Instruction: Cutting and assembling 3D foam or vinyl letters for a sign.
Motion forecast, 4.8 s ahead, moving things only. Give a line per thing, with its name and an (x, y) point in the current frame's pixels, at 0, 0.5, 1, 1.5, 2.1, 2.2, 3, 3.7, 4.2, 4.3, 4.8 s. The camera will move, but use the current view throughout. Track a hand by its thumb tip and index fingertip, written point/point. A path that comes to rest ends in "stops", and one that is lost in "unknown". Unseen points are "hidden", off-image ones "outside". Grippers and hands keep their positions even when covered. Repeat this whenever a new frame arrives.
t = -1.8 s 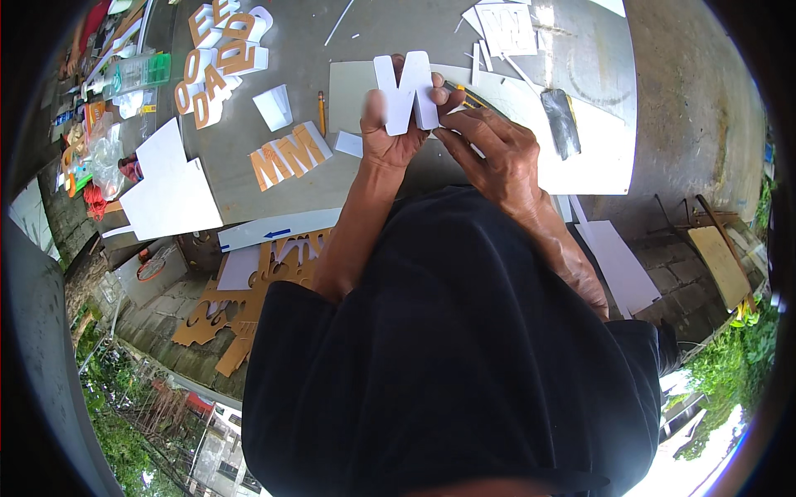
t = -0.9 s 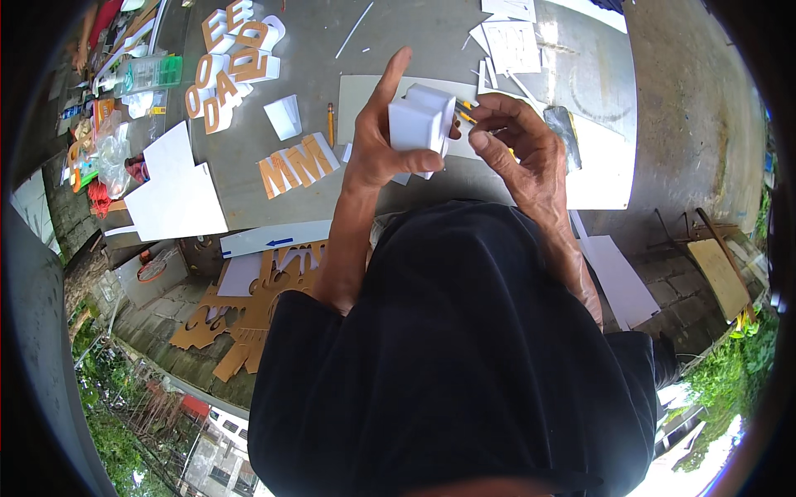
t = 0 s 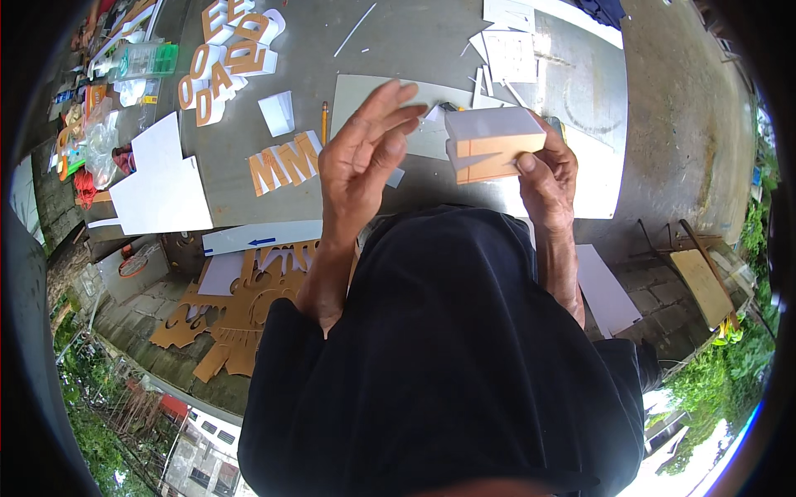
3D letter N with brown face and white sides: (493, 144) (491, 166) (472, 173) (460, 171) (452, 184) (452, 184) (440, 172) (437, 161) (442, 160) stops
left hand: (426, 147)/(396, 80) (438, 166)/(444, 136) (422, 172)/(428, 148) (467, 204)/(459, 137) (460, 198)/(460, 147) (460, 198)/(460, 147) (429, 181)/(436, 135) (397, 153)/(430, 145) (414, 161)/(433, 137) (424, 163)/(432, 127) (440, 170)/(429, 117)
right hand: (517, 161)/(515, 112) (520, 177)/(505, 124) (490, 184)/(499, 125) (480, 182)/(490, 128) (472, 195)/(478, 139) (472, 195)/(477, 140) (473, 188)/(476, 148) (479, 167)/(470, 148) (487, 161)/(476, 143) (490, 159)/(478, 137) (468, 172)/(465, 141)

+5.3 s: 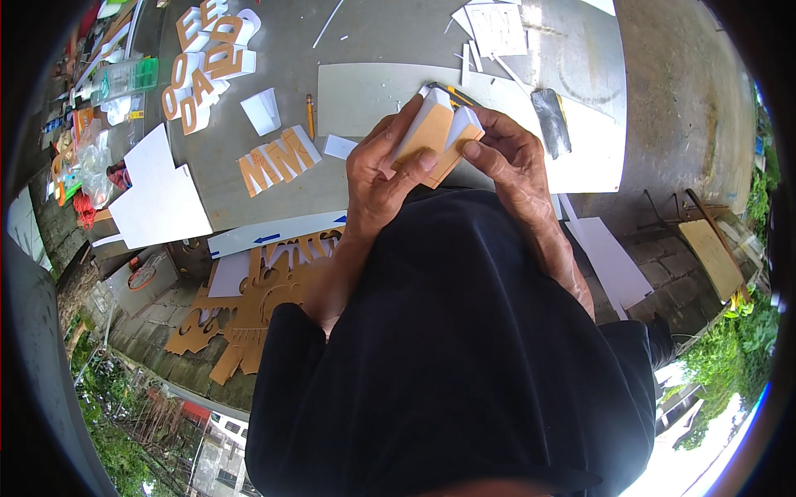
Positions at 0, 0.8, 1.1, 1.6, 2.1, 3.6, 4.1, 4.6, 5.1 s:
3D letter N with brown face and white sides: (437, 137) (451, 128) (448, 128) (447, 131) (440, 124) (442, 159) (452, 140) (445, 161) (432, 148)
left hand: (433, 151)/(416, 97) (427, 167)/(431, 91) (427, 163)/(427, 92) (424, 176)/(424, 96) (422, 175)/(418, 92) (413, 210)/(408, 93) (361, 137)/(398, 86) (426, 178)/(426, 121) (417, 176)/(400, 105)
right hand: (464, 147)/(457, 119) (493, 115)/(471, 117) (488, 117)/(466, 120) (484, 119)/(463, 114) (454, 181)/(459, 97) (447, 197)/(460, 106) (454, 179)/(470, 98) (459, 187)/(466, 116) (473, 192)/(471, 102)

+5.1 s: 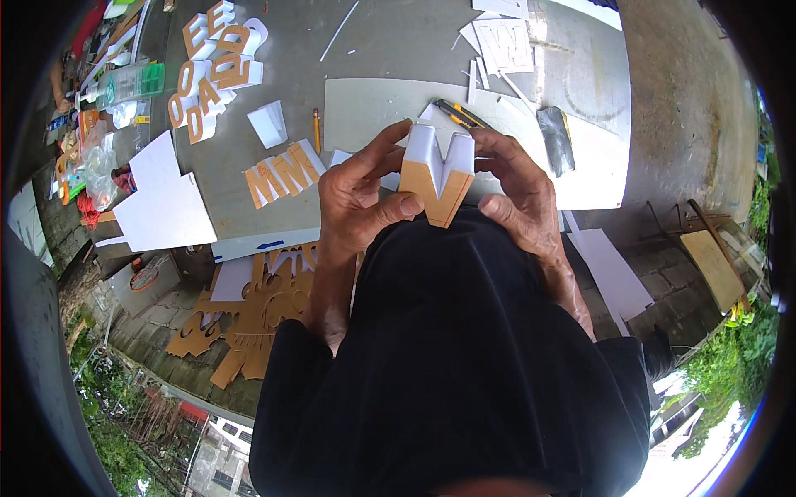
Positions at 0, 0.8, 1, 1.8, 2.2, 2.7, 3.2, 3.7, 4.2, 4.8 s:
3D letter N with brown face and white sides: (437, 174) (434, 186) (436, 187) (446, 168) (456, 175) (451, 157) (455, 156) (454, 162) (456, 151) (483, 155)
left hand: (421, 202)/(406, 129) (401, 196)/(421, 153) (402, 195)/(423, 156) (433, 192)/(420, 132) (442, 202)/(425, 134) (444, 160)/(432, 120) (444, 164)/(436, 125) (446, 182)/(428, 131) (454, 167)/(436, 129) (401, 137)/(406, 121)
right hand: (476, 219)/(476, 128) (473, 164)/(455, 150) (477, 166)/(460, 152) (480, 201)/(471, 148) (479, 198)/(476, 148) (475, 159)/(469, 138) (477, 164)/(474, 136) (474, 179)/(469, 138) (470, 161)/(471, 123) (496, 156)/(487, 131)

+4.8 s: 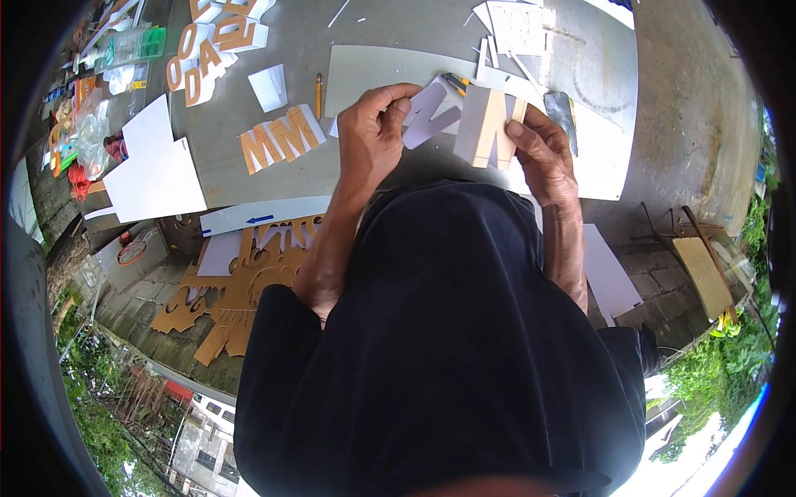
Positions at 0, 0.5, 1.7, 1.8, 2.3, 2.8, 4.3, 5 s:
3D letter N with brown face and white sides: (490, 128) (472, 148) (463, 138) (464, 138) (465, 134) (440, 112) (395, 105) (384, 116)
flat white N-shaped backing piece: (430, 116) (430, 130) hidden hidden hidden hidden (396, 104) (384, 117)
left hand: (406, 104)/(413, 89) (421, 79)/(440, 72) (430, 118)/(444, 104) (430, 117)/(445, 102) (470, 157)/(457, 101) (441, 139)/(430, 73) (351, 119)/(365, 75) (330, 146)/(339, 22)
right hand: (504, 129)/(495, 106) (484, 147)/(474, 117) (472, 139)/(471, 108) (473, 140)/(472, 108) (475, 139)/(473, 103) (465, 155)/(479, 102) (412, 172)/(433, 134) (438, 162)/(467, 127)

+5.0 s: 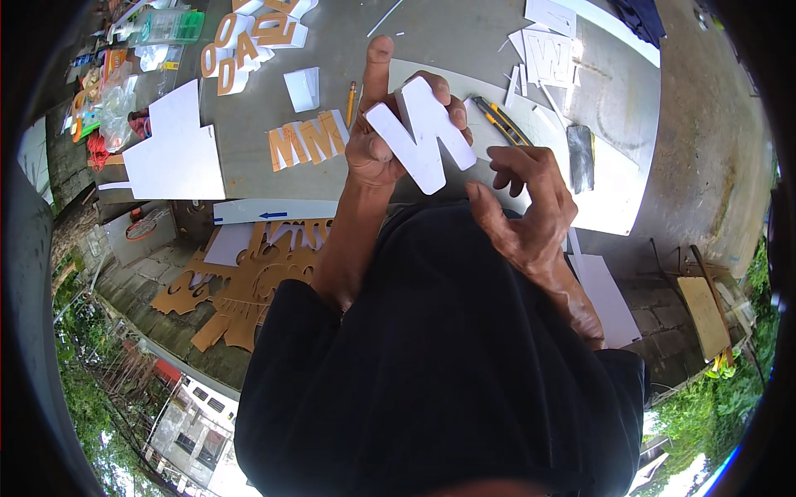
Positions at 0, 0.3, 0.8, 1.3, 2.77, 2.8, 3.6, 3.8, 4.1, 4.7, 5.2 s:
3D letter N with brown face and white sides: (420, 135) (428, 140) (433, 139) (424, 132) (448, 126) (452, 125) (452, 112) (410, 106) (372, 47) outside outside
flat white N-shaped backing piece: (420, 137) (428, 141) (433, 140) (424, 134) (464, 108) (468, 109) hidden hidden hidden hidden hidden
left hand: (367, 157)/(388, 37) (380, 154)/(438, 53) (388, 155)/(439, 68) (373, 144)/(424, 67) (450, 107)/(444, 75) (451, 105)/(444, 75) (444, 123)/(439, 104) (395, 114)/(399, 99) (345, 69)/(349, 64) (270, 111)/(273, 104) (280, 94)/(283, 88)
right hand: (464, 185)/(496, 155) (458, 180)/(487, 155) (462, 177)/(484, 160) (455, 180)/(477, 157) (463, 158)/(479, 124) (466, 157)/(484, 123) (484, 132)/(468, 121) (428, 123)/(426, 117) (386, 56)/(385, 62) outside outside

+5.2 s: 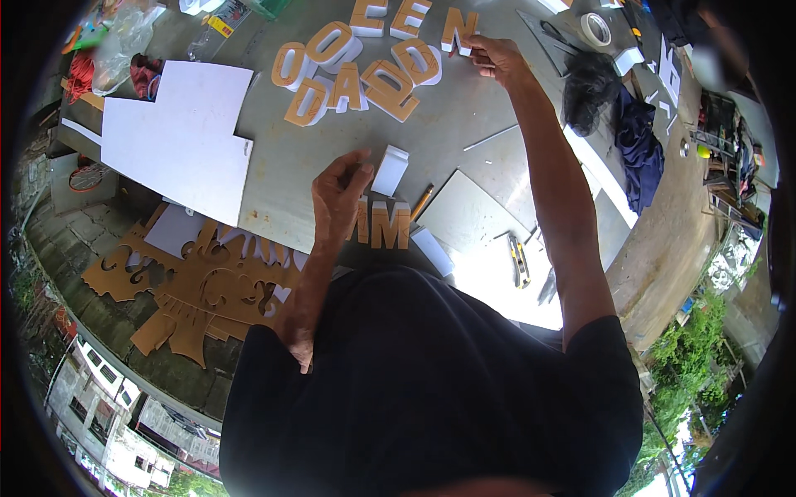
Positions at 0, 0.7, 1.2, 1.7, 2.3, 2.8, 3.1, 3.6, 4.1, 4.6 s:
3D letter N with brown face and white sides: (459, 32) (483, 36) (487, 71) (481, 87) (482, 94) (472, 79) stops
left hand: (367, 167)/(366, 155) (402, 144)/(409, 136) (438, 90)/(454, 95) (442, 108)/(454, 105) (519, 224)/(524, 198) (554, 288)/(566, 283) (430, 191)/(433, 174) (423, 188)/(425, 171) (421, 197)/(423, 179) (428, 176)/(427, 159)
right hand: (461, 39)/(467, 46) (497, 45)/(488, 53) (511, 82)/(493, 83) (500, 104)/(486, 103) (491, 105)/(484, 106) (477, 87)/(478, 93) (476, 87)/(477, 95) (476, 86)/(480, 96) (479, 89)/(483, 97) (514, 150)/(511, 143)

